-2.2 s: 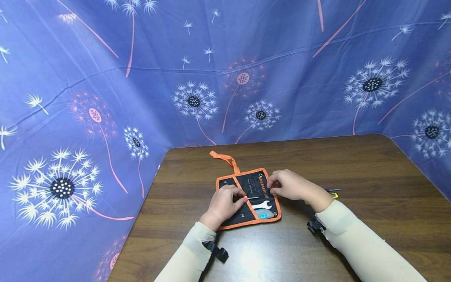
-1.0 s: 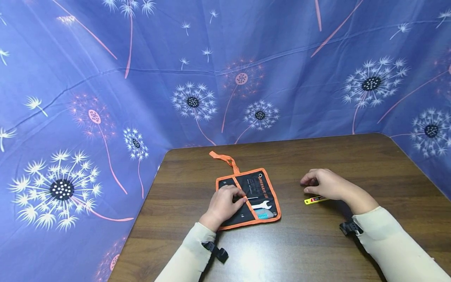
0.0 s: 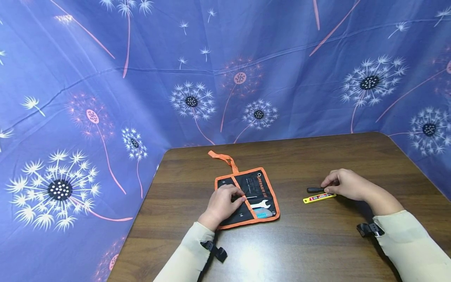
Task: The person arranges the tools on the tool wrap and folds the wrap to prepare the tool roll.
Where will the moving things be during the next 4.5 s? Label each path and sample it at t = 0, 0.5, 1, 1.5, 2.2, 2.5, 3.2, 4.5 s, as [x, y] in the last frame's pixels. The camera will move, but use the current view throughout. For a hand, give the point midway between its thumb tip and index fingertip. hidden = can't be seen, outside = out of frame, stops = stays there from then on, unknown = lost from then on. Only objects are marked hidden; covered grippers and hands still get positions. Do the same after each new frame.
small black-handled screwdriver: [320, 190] [320, 188] [320, 188] [320, 188] [320, 188] [319, 188] [319, 185] [279, 180]
right hand: [329, 192] [329, 191] [329, 190] [329, 190] [329, 190] [329, 190] [328, 187] [289, 183]

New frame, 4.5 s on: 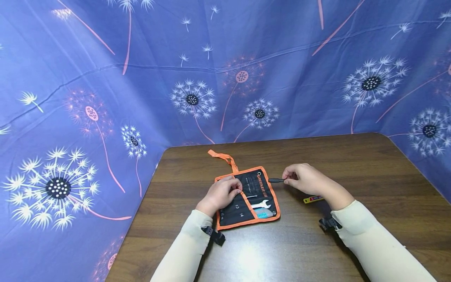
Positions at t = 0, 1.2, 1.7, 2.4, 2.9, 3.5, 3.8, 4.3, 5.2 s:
small black-handled screwdriver: [282, 180] [257, 181] [255, 186] [251, 188] stops
right hand: [290, 182] [265, 182] [264, 185] [260, 189] [258, 189] [256, 190] [260, 190] [268, 187] [267, 188]

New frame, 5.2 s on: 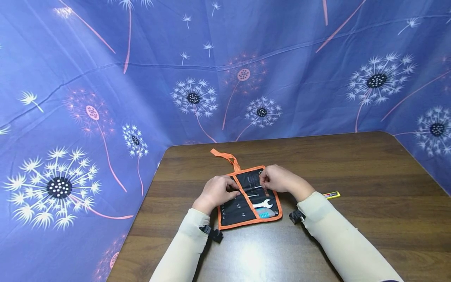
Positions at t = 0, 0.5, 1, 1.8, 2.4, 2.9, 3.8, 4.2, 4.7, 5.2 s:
right hand: [269, 187] [267, 188] [258, 191] [251, 193] [253, 193] [253, 193] [265, 189] [280, 184] [301, 186] [319, 192]

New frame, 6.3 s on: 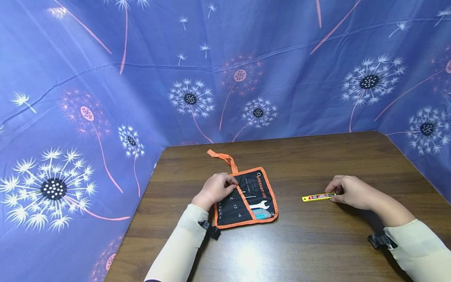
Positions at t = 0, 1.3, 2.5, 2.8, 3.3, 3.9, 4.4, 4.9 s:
yellow utility knife: [319, 197] [318, 196] [300, 189] [290, 184] [276, 179] [264, 177] [254, 178] [249, 179]
right hand: [334, 199] [336, 199] [317, 192] [307, 187] [294, 183] [281, 180] [271, 180] [265, 181]

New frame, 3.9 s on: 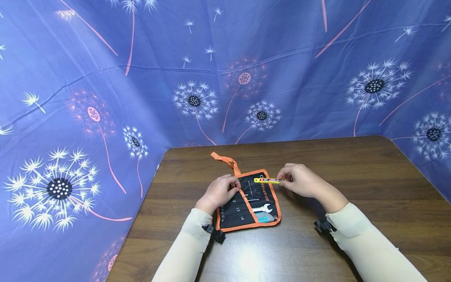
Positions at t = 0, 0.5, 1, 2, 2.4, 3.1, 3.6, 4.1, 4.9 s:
yellow utility knife: [270, 181] [260, 181] [255, 183] [252, 184] [251, 185] [249, 188] stops
right hand: [284, 183] [275, 183] [268, 184] [262, 184] [260, 185] [257, 189] stops

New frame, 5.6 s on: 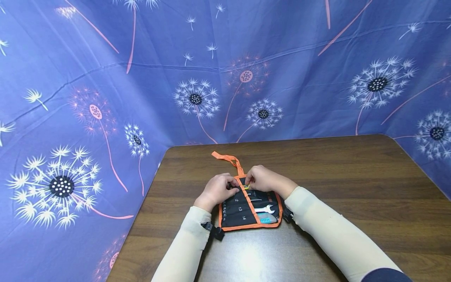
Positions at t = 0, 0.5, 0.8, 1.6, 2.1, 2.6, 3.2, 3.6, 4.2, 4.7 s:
black tool wrap with orange trim: [250, 202] [250, 202] [250, 202] [251, 202] [251, 201] [251, 202] [258, 200] [266, 198] [269, 197] [272, 196]
yellow utility knife: [247, 186] [246, 187] [246, 187] [256, 189] stops
left hand: [242, 190] [242, 190] [242, 190] [241, 192] [238, 197] [236, 209] [244, 207] [251, 204] unknown
right hand: [253, 188] [252, 187] [251, 187] [256, 192] [265, 196] [273, 205] unknown

